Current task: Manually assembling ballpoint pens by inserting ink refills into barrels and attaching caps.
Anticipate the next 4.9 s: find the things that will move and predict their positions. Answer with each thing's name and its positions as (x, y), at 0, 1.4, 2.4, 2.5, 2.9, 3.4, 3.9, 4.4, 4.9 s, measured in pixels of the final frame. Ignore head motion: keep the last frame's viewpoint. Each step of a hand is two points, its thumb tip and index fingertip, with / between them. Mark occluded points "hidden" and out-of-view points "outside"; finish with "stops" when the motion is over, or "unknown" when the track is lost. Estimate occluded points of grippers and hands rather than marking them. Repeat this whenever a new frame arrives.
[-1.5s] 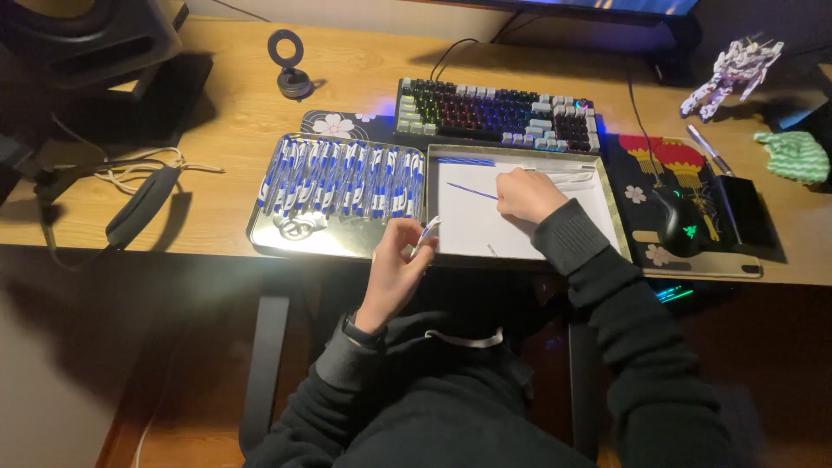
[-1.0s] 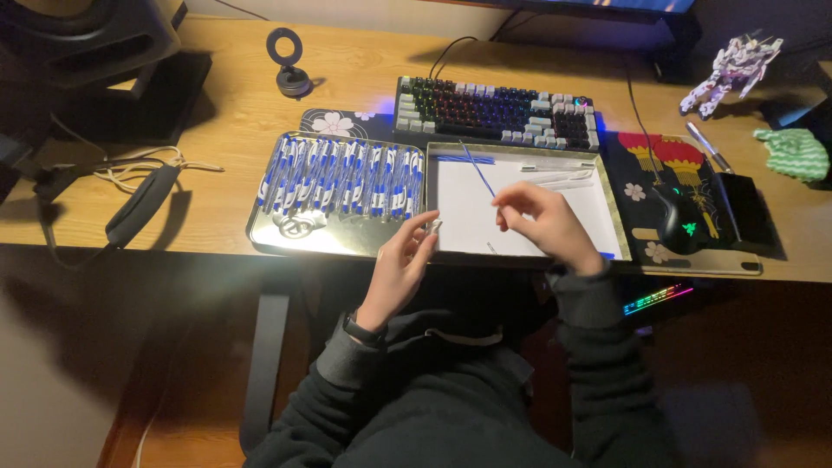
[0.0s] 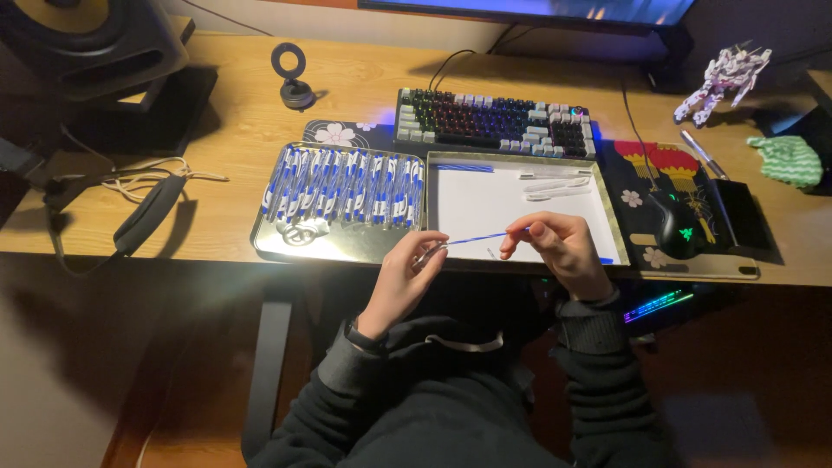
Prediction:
clear pen barrel with white clip: (428, 254) (447, 257) (449, 276) stops
blue pen plunger cap: hidden (592, 259) (485, 263) (482, 264) (481, 264) (480, 261) (477, 263) (478, 264) hidden
left hand: (447, 253)/(448, 237) (459, 263)/(465, 247) (469, 277)/(471, 267) (469, 278)/(471, 268) (469, 276)/(473, 266) (467, 272)/(472, 263) (464, 268)/(467, 262) (468, 272)/(469, 266) (467, 275)/(469, 269)
right hand: (532, 226)/(508, 230) (578, 250)/(583, 252) (498, 255)/(495, 249) (496, 255)/(494, 251) (493, 256)/(493, 251) (497, 257)/(496, 254) (489, 262)/(486, 253) (487, 262)/(484, 254) (470, 274)/(468, 268)

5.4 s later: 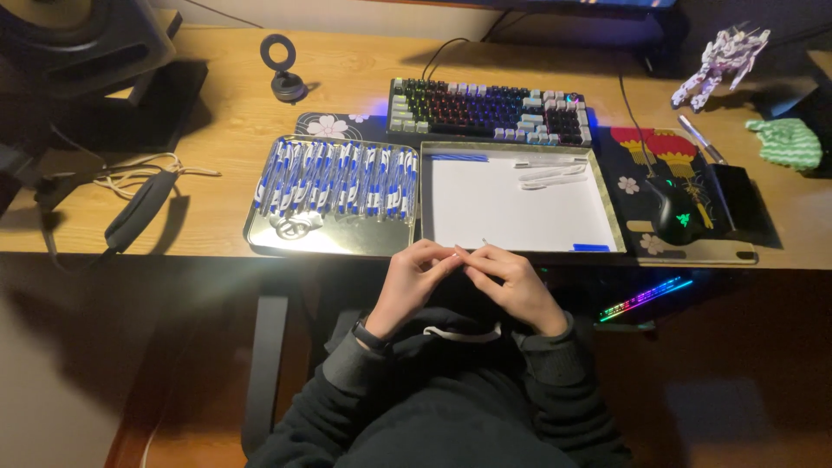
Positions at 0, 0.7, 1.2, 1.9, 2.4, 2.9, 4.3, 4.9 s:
clear pen barrel with white clip: (441, 261) (355, 226) (250, 236) (277, 169) (299, 161) stops
clear pen barrel with white clip: (553, 182) hidden hidden hidden hidden (548, 186) (437, 235) (425, 229)
small metal spring: (485, 242) (485, 242) (485, 242) (485, 242) (485, 242) (485, 242) (485, 239) (488, 225)
left hand: (461, 260)/(460, 252) (356, 204)/(367, 196) (245, 207)/(268, 253) (296, 160)/(276, 141) (310, 166)/(306, 156) (392, 224)/(398, 211) (436, 245)/(440, 229) (427, 239)/(423, 226)
right hand: (465, 270)/(454, 259) (484, 260)/(469, 249) (479, 260)/(464, 256) (477, 265)/(464, 256) (530, 224)/(519, 221) (546, 197)/(542, 186) (481, 239)/(485, 234) (486, 224)/(492, 226)

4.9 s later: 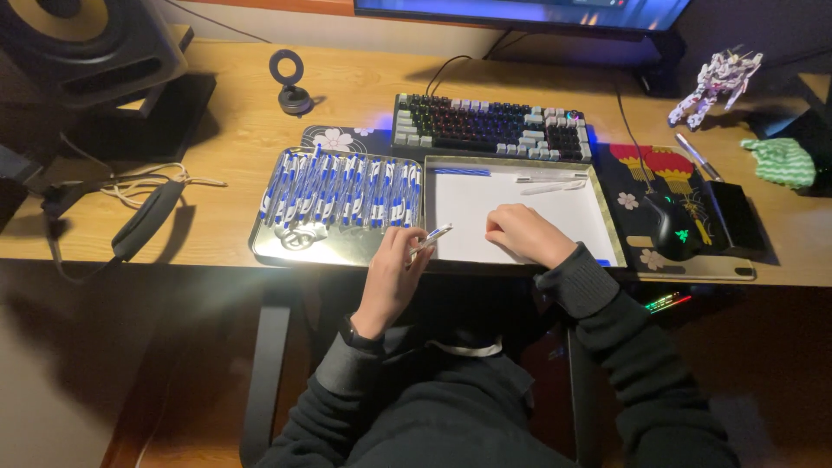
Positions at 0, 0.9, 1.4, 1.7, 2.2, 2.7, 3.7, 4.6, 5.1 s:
clear pen barrel with white clip: (428, 241) (432, 246) (431, 242) (431, 238) (432, 238) (431, 238) (435, 243) (437, 250) (441, 265)
small metal spring: (489, 238) (453, 236) hidden hidden hidden hidden hidden hidden hidden
thin blue ink refill: hidden hidden hidden hidden hidden (462, 174) (456, 181) (488, 217) (528, 238)
left hand: (429, 250)/(425, 237) (434, 252)/(435, 240) (431, 250)/(433, 238) (428, 250)/(428, 236) (429, 250)/(429, 239) (430, 252)/(428, 239) (432, 254)/(434, 242) (438, 259)/(446, 237) (448, 275)/(464, 252)
right hand: (488, 236)/(493, 238) (455, 233)/(449, 229) (459, 206)/(448, 186) (464, 202)/(451, 184) (464, 198)/(451, 178) (465, 198)/(453, 181) (459, 196)/(459, 188) (489, 213)/(475, 197) (530, 237)/(522, 224)

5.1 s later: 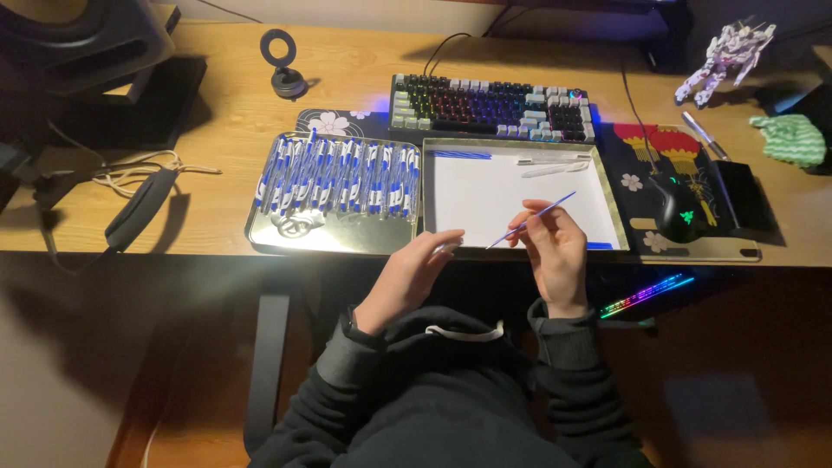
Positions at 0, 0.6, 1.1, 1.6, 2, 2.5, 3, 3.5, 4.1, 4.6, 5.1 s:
clear pen barrel with white clip: (443, 247) (444, 249) (443, 246) (444, 247) (445, 251) (440, 266) stops
thin blue ink refill: (532, 218) (482, 234) hidden hidden hidden hidden hidden hidden hidden hidden hidden
blue pen plunger cap: hidden hidden (595, 244) (599, 243) (528, 218) (475, 256) (475, 252) (475, 253) (474, 252) (470, 253) (470, 262)
left hand: (451, 258)/(467, 233) (452, 257)/(465, 235) (450, 254)/(464, 231) (453, 255)/(466, 233) (458, 259)/(466, 241) (462, 265)/(463, 256) (458, 261)/(458, 254) (458, 263)/(462, 255) (462, 264)/(463, 256) (460, 264)/(461, 255) (463, 268)/(469, 264)
right hand: (534, 217)/(526, 204) (483, 244)/(478, 205) (569, 244)/(569, 233) (577, 250)/(584, 244) (531, 208)/(527, 195) (485, 246)/(486, 240) (490, 243)/(490, 240) (490, 248)/(489, 239) (490, 246)/(487, 238) (486, 246)/(484, 240) (480, 258)/(476, 248)

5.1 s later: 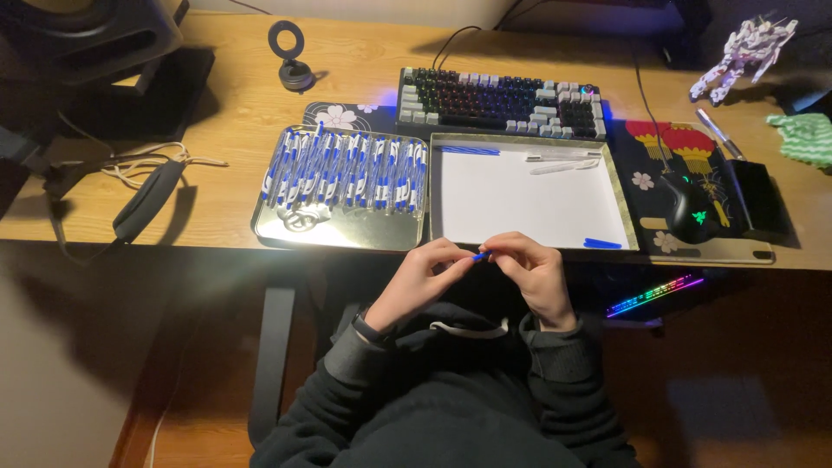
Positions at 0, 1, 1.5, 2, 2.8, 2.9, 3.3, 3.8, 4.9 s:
clear pen barrel with white clip: (449, 265) (453, 258) (467, 263) (470, 265) (470, 262) (470, 262) (470, 261) (472, 272) (340, 147)
blue pen plunger cap: (480, 257) (483, 259) (484, 259) (487, 258) (489, 256) (489, 255) (487, 255) hidden (345, 125)
left hand: (472, 263)/(478, 260) (468, 259)/(469, 229) (475, 270)/(479, 244) (478, 271)/(482, 262) (477, 268)/(479, 261) (476, 269)/(479, 261) (478, 270)/(480, 262) (477, 280)/(475, 270) (340, 152)/(340, 145)
right hand: (490, 254)/(486, 243) (470, 265)/(460, 255) (477, 263)/(473, 251) (481, 264)/(475, 251) (481, 263)/(476, 248) (481, 263)/(476, 248) (481, 263)/(476, 248) (486, 266)/(479, 269) (513, 251)/(497, 249)

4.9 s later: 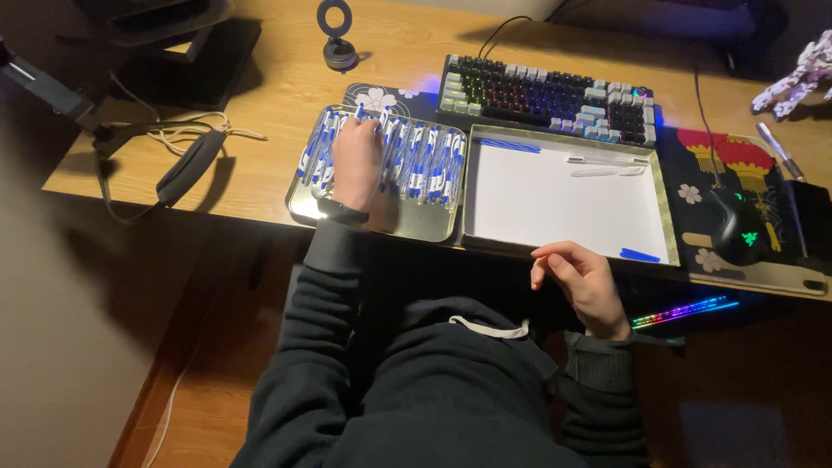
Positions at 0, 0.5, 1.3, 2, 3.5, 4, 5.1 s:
clear pen barrel with white clip: (378, 131) (361, 116) (375, 145) hidden hidden hidden hidden
blue pen plunger cap: (386, 109) (344, 84) hidden hidden hidden hidden hidden
clear pen barrel with white clip: (607, 173) (607, 173) (607, 173) (610, 172) (462, 232) (474, 235) (465, 218)
left hand: (378, 136)/(379, 130) (375, 115)/(344, 83) (373, 150)/(376, 141) (412, 191)/(417, 186) (460, 211)/(488, 229) (487, 246)/(484, 250) (476, 231)/(479, 234)
right hand: (549, 256)/(532, 252) (547, 256)/(530, 252) (547, 256)/(529, 254) (586, 188)/(593, 169) (474, 264)/(467, 256) (489, 234)/(487, 212) (540, 223)/(541, 233)

